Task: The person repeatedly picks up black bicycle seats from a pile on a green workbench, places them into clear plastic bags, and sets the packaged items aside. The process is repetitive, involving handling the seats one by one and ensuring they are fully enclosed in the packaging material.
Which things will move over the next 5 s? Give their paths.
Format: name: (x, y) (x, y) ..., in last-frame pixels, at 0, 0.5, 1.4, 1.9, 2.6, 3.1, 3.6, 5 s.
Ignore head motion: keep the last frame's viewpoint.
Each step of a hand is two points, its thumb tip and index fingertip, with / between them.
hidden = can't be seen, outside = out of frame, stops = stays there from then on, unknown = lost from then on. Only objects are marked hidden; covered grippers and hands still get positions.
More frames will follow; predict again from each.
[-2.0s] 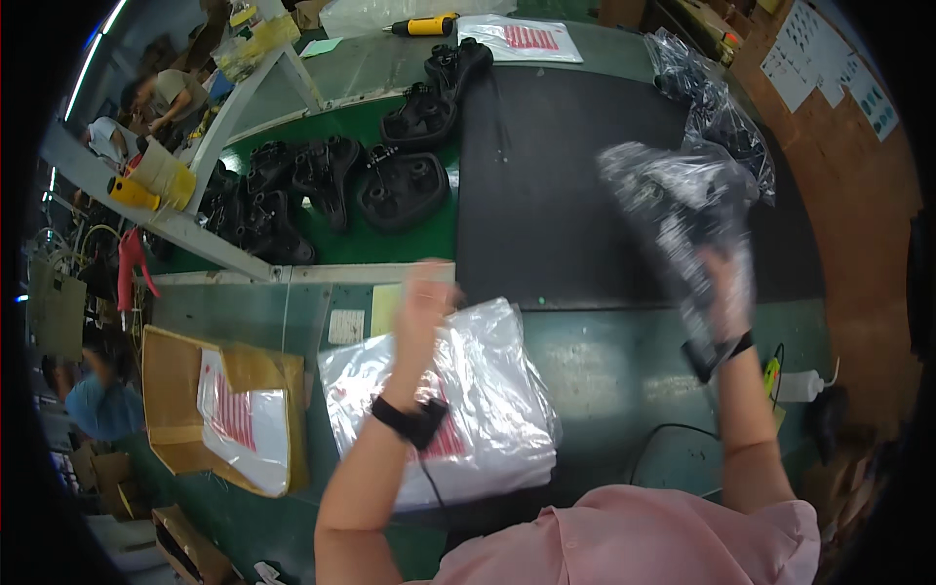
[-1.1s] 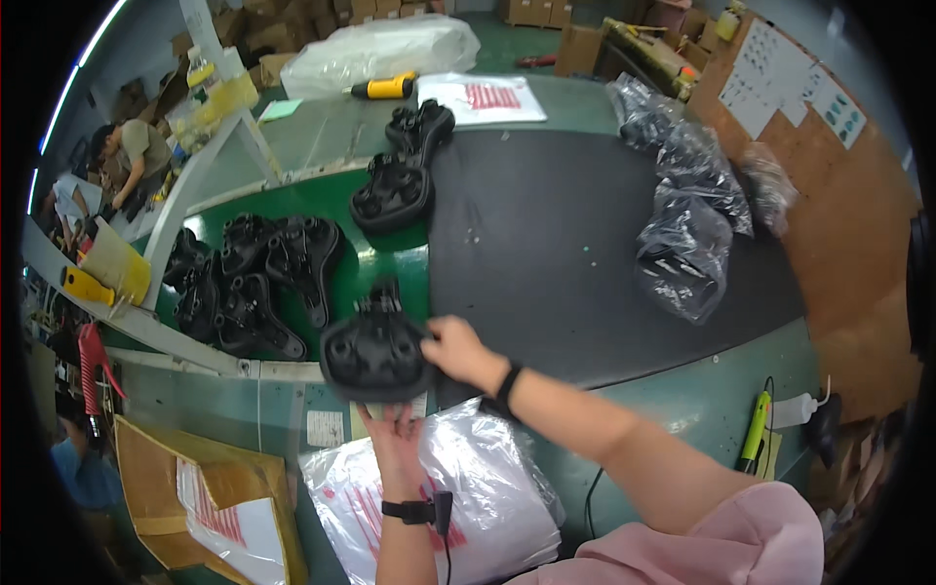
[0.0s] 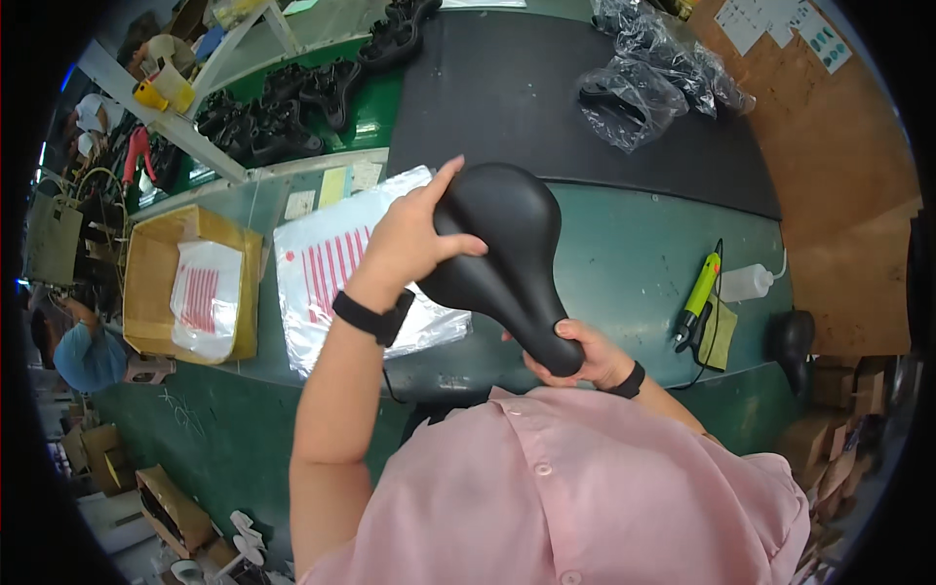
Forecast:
black bicycle seat: (500, 256) (561, 270) (544, 245) (393, 219) (399, 291) (449, 227) (617, 96) (624, 107)
black bicycle seat: (282, 139) (282, 139) (282, 139) (282, 139) (282, 139) (282, 139) (282, 139) (541, 223)
clear plastic bag with red print: (363, 275) (371, 273) (376, 272) (368, 285) (368, 264) (462, 243) (617, 96) (624, 107)
left hand: (475, 249)/(453, 169) (453, 261)/(422, 247) (410, 251)/(404, 260) (386, 272)/(380, 275) (333, 262)/(345, 254) (536, 378)/(555, 355) (371, 300)/(361, 277) (450, 278)/(435, 245)
right hand: (558, 324)/(514, 337) (584, 336)/(606, 291) (545, 302)/(538, 277) (402, 260)/(403, 241) (453, 290)/(430, 266) (451, 270)/(466, 246) (581, 80)/(581, 77) (540, 284)/(586, 232)

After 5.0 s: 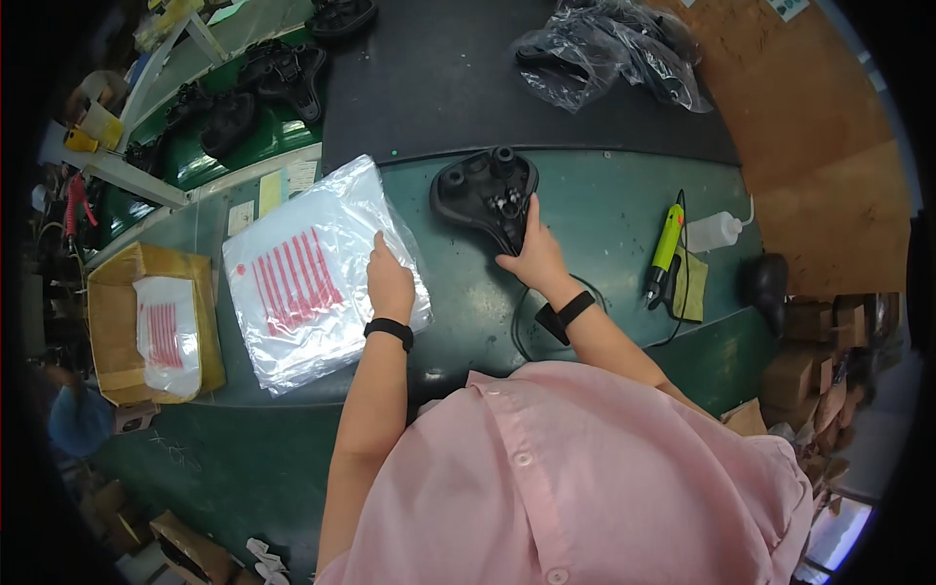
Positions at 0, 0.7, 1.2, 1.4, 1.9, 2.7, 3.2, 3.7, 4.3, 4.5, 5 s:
black bicycle seat: (487, 197) (470, 198) (448, 193) (428, 192) (380, 200) (357, 225) (327, 281) (411, 192) (561, 63) stops
black bicycle seat: (297, 78) (297, 78) (297, 78) (297, 78) (297, 78) (297, 78) (297, 78) (297, 78) (294, 82) (295, 94) (362, 119)
clear plastic bag with red print: (322, 275) (321, 279) (323, 279) (324, 283) (324, 292) (309, 293) (306, 279) (435, 204) (561, 63) stops
left hand: (402, 267)/(382, 236) (407, 265)/(385, 248) (394, 264)/(385, 248) (377, 262)/(372, 266) (335, 274)/(338, 274) (252, 322)/(258, 317) (275, 290)/(281, 275) (476, 334)/(491, 305) (351, 310)/(350, 293) (347, 312)/(346, 298) (417, 263)/(382, 227)
right hand: (496, 260)/(537, 199) (495, 231)/(475, 253) (490, 234)/(456, 252) (472, 250)/(444, 257) (407, 268)/(397, 240) (376, 262)/(380, 237) (373, 297)/(352, 260) (437, 221)/(443, 215) (309, 116)/(333, 88) (314, 105)/(336, 81) (475, 174)/(412, 208)

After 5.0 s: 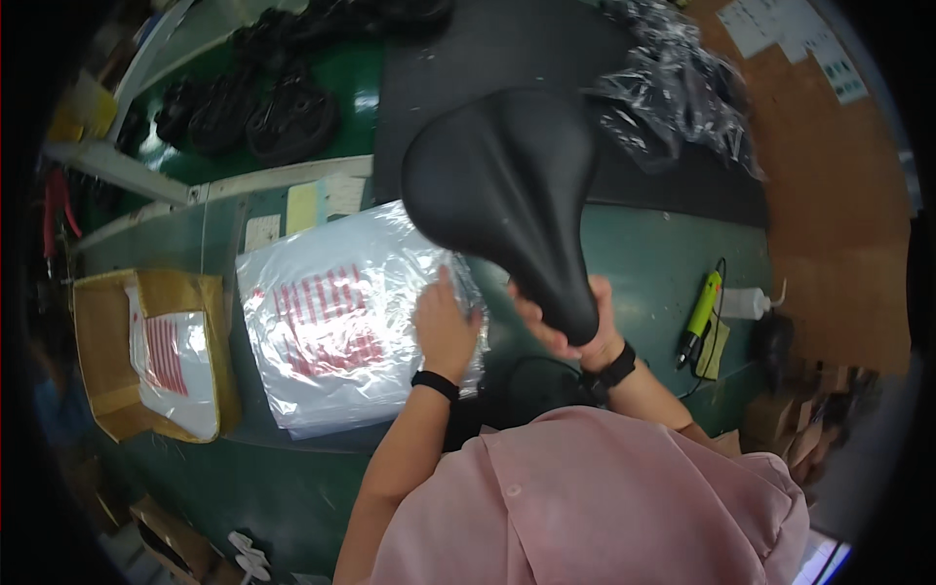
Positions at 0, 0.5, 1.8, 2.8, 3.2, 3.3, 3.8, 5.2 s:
black bicycle seat: (509, 197) (648, 270) (552, 322) (545, 302) (421, 246) (381, 249) (447, 225) (640, 109)
clear plastic bag with red print: (355, 319) (362, 319) (384, 399) (362, 317) (357, 325) (353, 324) (369, 329) (640, 109)
left hand: (474, 313)/(441, 271) (421, 306)/(413, 317) (510, 354)/(467, 248) (405, 309)/(401, 328) (409, 316)/(406, 314) (410, 320)/(406, 320) (314, 355)/(321, 350) (379, 384)/(384, 373)
right hand: (598, 270)/(513, 287) (693, 366)/(609, 361) (616, 410)/(551, 411) (566, 364)/(553, 345) (464, 337)/(447, 306) (418, 316)/(412, 294) (470, 313)/(473, 261) (553, 60)/(537, 60)

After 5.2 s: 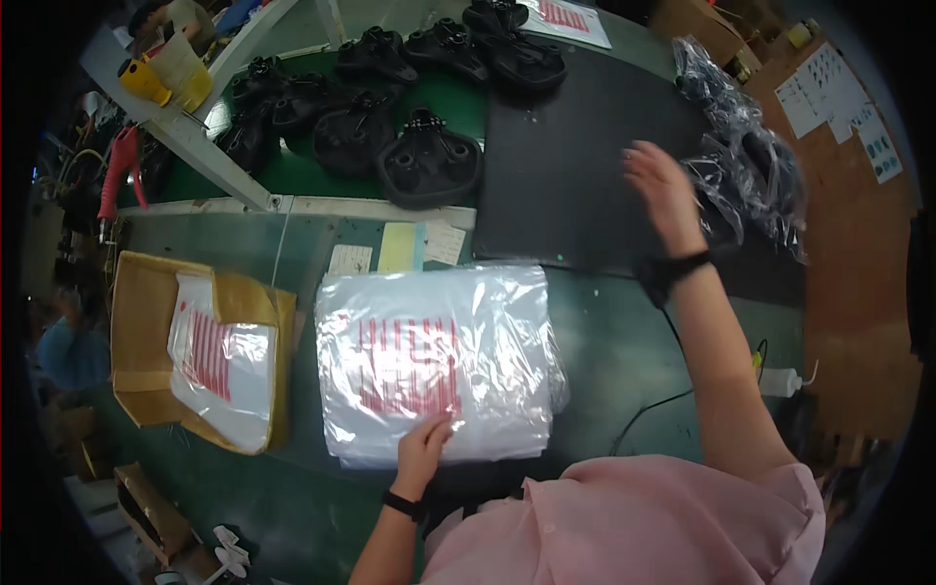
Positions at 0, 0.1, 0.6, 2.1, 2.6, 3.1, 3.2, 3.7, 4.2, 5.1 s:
black bicycle seat: (430, 164) (430, 164) (452, 207) (637, 395) (639, 386) (548, 335) (529, 334) (532, 354) (462, 361) (709, 196)
clear plastic bag with red print: (434, 363) (434, 363) (434, 363) (425, 341) (427, 346) (420, 349) (419, 348) (424, 351) (436, 355) (709, 196)
left hand: (445, 428)/(450, 418) (446, 430)/(452, 423) (444, 426)/(450, 421) (493, 352)/(481, 365) (480, 364)/(473, 382) (504, 365)/(502, 367) (488, 367)/(487, 368) (415, 366)/(424, 368) (516, 452)/(529, 444) (465, 412)/(469, 404)
right hand: (659, 152)/(642, 149) (510, 124)/(507, 128) (488, 214)/(487, 173) (656, 447)/(655, 428) (670, 418)/(627, 427) (588, 422)/(615, 369) (573, 409)/(600, 355) (571, 423)/(561, 394) (544, 421)/(532, 393) (622, 144)/(610, 146)

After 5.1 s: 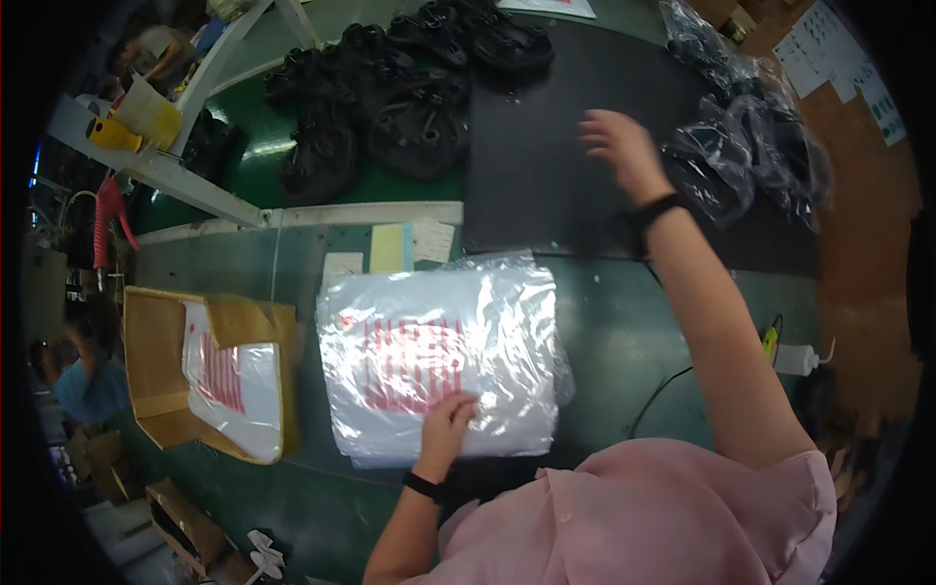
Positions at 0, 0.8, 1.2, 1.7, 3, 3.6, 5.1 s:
black bicycle seat: (418, 129) (451, 359) (609, 413) (696, 362) (518, 320) (498, 332) (603, 283)
clear plastic bag with red print: (439, 363) (439, 363) (439, 363) (440, 352) (437, 377) (442, 386) (608, 299)
left hand: (470, 407)/(474, 399) (425, 383)/(419, 356) (500, 388)/(480, 325) (535, 368)/(522, 340) (346, 397)/(350, 390) (471, 395)/(474, 391) (651, 470)/(670, 450)
right hand: (610, 118)/(599, 121) (529, 373)/(532, 351) (622, 446)/(600, 390) (672, 400)/(678, 372) (525, 366)/(520, 345) (525, 392)/(516, 364) (640, 333)/(633, 321)

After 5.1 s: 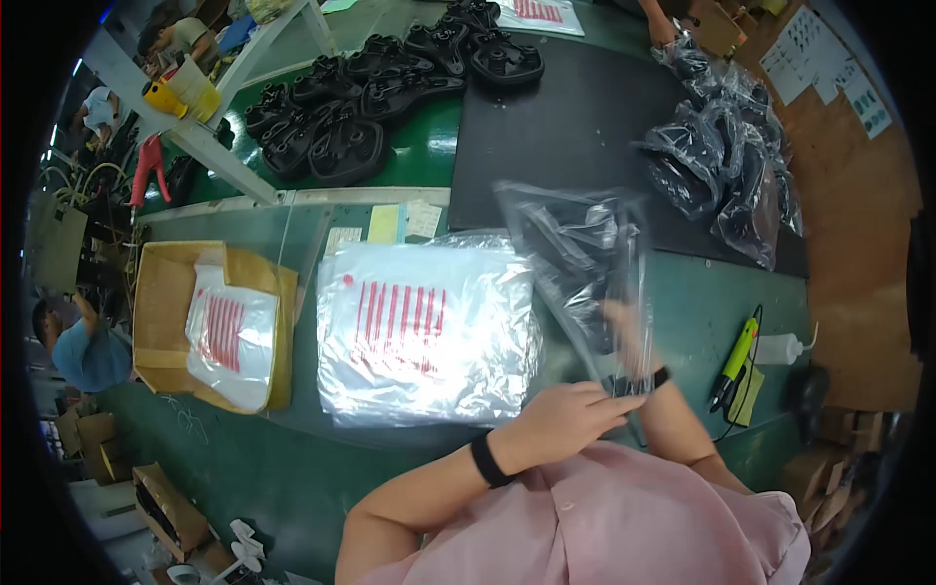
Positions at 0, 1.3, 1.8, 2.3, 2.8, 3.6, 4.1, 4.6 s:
black bicycle seat: (576, 263) (690, 162) (690, 162) (690, 162) (690, 162) (690, 162) (690, 162) hidden
black bicycle seat: (506, 63) (606, 237) (610, 290) (690, 369) (590, 333) (461, 350) (482, 324) (679, 149)
clear plastic bag with red print: (581, 278) (690, 162) (690, 162) (690, 162) (690, 162) (690, 162) (690, 162) hidden
clear plastic bag with red print: (421, 333) (421, 333) (425, 328) (420, 324) (420, 323) (415, 332) (492, 329) (696, 151)
left hand: (615, 422)/(632, 400) (447, 364)/(451, 358) (513, 364)/(502, 332) (471, 345)/(468, 344) (475, 345)/(466, 357) (417, 345)/(425, 343) (541, 441)/(554, 429) (478, 386)/(476, 365)
right hand: (606, 300)/(601, 293) (606, 201)/(585, 187) (624, 336)/(654, 299) (698, 414)/(621, 410) (604, 387)/(628, 338) (515, 381)/(517, 347) (525, 377)/(524, 360) (698, 161)/(687, 149)

